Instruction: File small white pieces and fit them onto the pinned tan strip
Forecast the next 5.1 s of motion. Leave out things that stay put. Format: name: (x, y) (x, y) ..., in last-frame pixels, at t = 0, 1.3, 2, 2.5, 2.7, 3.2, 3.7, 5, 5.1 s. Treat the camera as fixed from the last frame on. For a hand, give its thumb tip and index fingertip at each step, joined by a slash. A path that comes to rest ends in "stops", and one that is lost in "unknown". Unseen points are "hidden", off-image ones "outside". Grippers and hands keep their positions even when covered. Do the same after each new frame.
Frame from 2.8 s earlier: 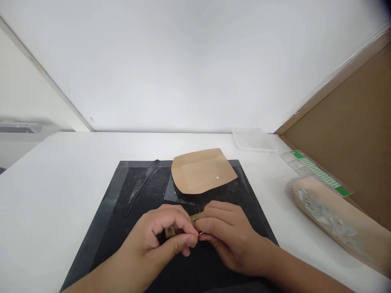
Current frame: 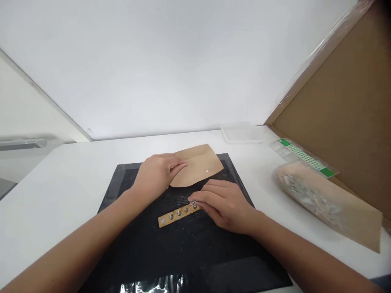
tan strip with metal pins: (179, 214) (176, 211) (177, 211) (178, 211) (178, 211) (177, 211) (177, 210) (176, 207) (176, 207)
small metal pin stand: (194, 203) (159, 219) (159, 219) (160, 219) (160, 218) (160, 218) hidden hidden hidden
small metal pin stand: (171, 216) (171, 216) (171, 216) (171, 216) (171, 216) (171, 216) (173, 211) (187, 224) (185, 228)
left hand: (187, 163)/(185, 166) (156, 224)/(160, 222) (159, 218)/(159, 220) (160, 216)/(161, 221) (162, 222)/(163, 217) (168, 216)/(172, 218) (167, 212)/(173, 214) (176, 223)/(182, 224) (176, 228)/(181, 226)
right hand: (199, 202)/(191, 199) (186, 217)/(181, 200) (190, 213)/(181, 194) (189, 212)/(180, 197) (189, 213)/(181, 198) (189, 213)/(181, 200) (188, 213)/(182, 202) (183, 222)/(187, 224) (182, 225)/(188, 226)

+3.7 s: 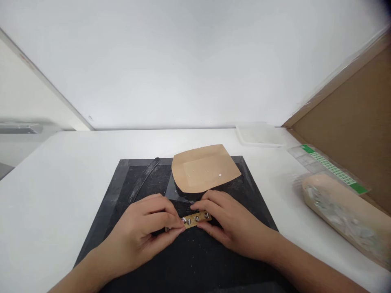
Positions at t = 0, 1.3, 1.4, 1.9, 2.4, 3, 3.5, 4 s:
small metal pin stand: (183, 221) (202, 241) (200, 246) (195, 265) (197, 255) (196, 257) (192, 251) (192, 246)
left hand: (179, 225)/(186, 228) (191, 243)/(200, 246) (192, 249)/(200, 250) (190, 265)/(198, 273) (190, 264)/(195, 260) (186, 256)/(192, 268) (179, 252)/(184, 256) (178, 243)/(185, 248)
right hand: (200, 224)/(193, 210) (202, 245)/(202, 242) (200, 248)/(203, 245) (196, 254)/(202, 252) (201, 239)/(198, 247) (200, 244)/(200, 247) (203, 230)/(196, 241) (202, 235)/(194, 237)

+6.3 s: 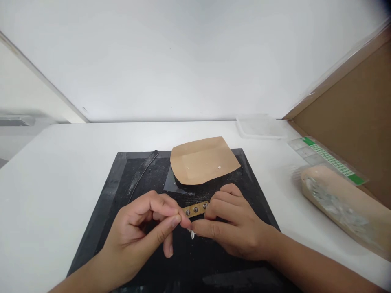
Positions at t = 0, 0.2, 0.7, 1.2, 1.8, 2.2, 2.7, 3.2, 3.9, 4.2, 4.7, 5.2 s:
small metal pin stand: (192, 234) (192, 239) (195, 235) (197, 232) (197, 218) (215, 204) (212, 201) (228, 181) (235, 176) (226, 182) (224, 180) (203, 204)
left hand: (174, 215)/(176, 219) (170, 206)/(170, 207) (174, 210)/(168, 198) (164, 204)/(169, 204) (177, 215)/(177, 217) (175, 209)/(183, 208) (175, 205)/(182, 197) (173, 203)/(178, 203) (192, 175)/(191, 175) (198, 163)/(201, 164) (172, 164)/(188, 157) (173, 221)/(179, 205)
right hand: (203, 222)/(193, 228) (205, 223)/(192, 230) (206, 222)/(195, 227) (206, 222)/(198, 224) (205, 215)/(199, 214) (217, 204)/(208, 203) (216, 198)/(202, 192) (228, 185)/(217, 179) (234, 179)/(227, 171) (231, 183)/(223, 179) (225, 181)/(220, 177) (202, 204)/(201, 195)

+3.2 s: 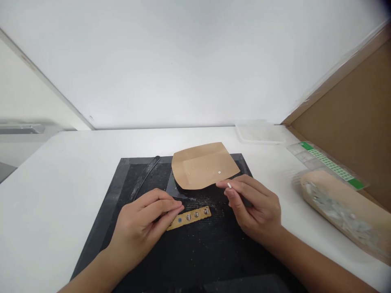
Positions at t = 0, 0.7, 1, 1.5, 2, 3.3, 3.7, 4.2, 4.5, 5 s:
tan strip with metal pins: (189, 217) (189, 217) (189, 217) (189, 217) (189, 217) (196, 224) stops
small metal pin stand: (229, 186) (242, 184) (236, 192) (232, 187) (209, 211) (188, 222) (187, 225) (187, 225) (187, 224) (185, 221)
left hand: (176, 208)/(181, 208) (195, 180)/(193, 180) (200, 168)/(203, 169) (175, 169)/(190, 162) (176, 226)/(182, 210) (186, 228)/(181, 228) stops
right hand: (229, 189)/(218, 183) (235, 183)/(228, 175) (232, 187)/(224, 183) (226, 185)/(221, 181) (204, 208)/(203, 199) (191, 224)/(189, 219) (191, 225)/(186, 218) (192, 226)/(187, 217) (193, 225)/(188, 212) (195, 223)/(190, 212)

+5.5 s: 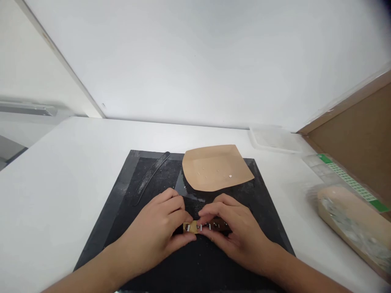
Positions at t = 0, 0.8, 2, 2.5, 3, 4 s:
brown paper tray: (217, 168) (217, 168) (216, 166) (249, 141) (237, 150) (234, 158)
clear sheet with white pieces: (185, 191) (185, 191) (185, 191) (185, 191) (196, 181) (189, 190)
left hand: (195, 234)/(190, 228) (190, 232)/(194, 228) (179, 214)/(191, 201) (171, 199)/(186, 190) (177, 205)/(192, 189) (180, 213)/(187, 193)
right hand: (204, 228)/(200, 216) (206, 238)/(202, 219) (239, 188)/(235, 176) (267, 169)/(261, 167) (250, 177)/(247, 175) (238, 210)/(228, 200)

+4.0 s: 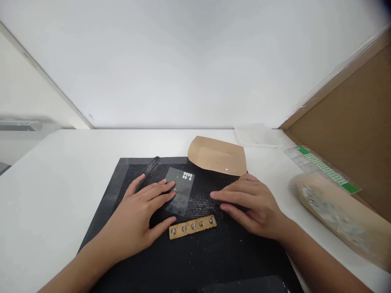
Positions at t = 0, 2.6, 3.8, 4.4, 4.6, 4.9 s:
clear sheet with white pieces: (178, 191) (189, 208) (192, 236) (191, 232) (193, 231) (195, 232)
left hand: (172, 215)/(177, 195) (163, 233)/(178, 231) (187, 244)/(200, 238) (187, 240)/(196, 243) (187, 240)/(195, 242) (185, 242)/(193, 239)
right hand: (223, 204)/(213, 195) (209, 210)/(209, 214) (201, 248)/(202, 244) (201, 253)/(205, 239) (201, 251)/(205, 238) (202, 247)/(205, 232)

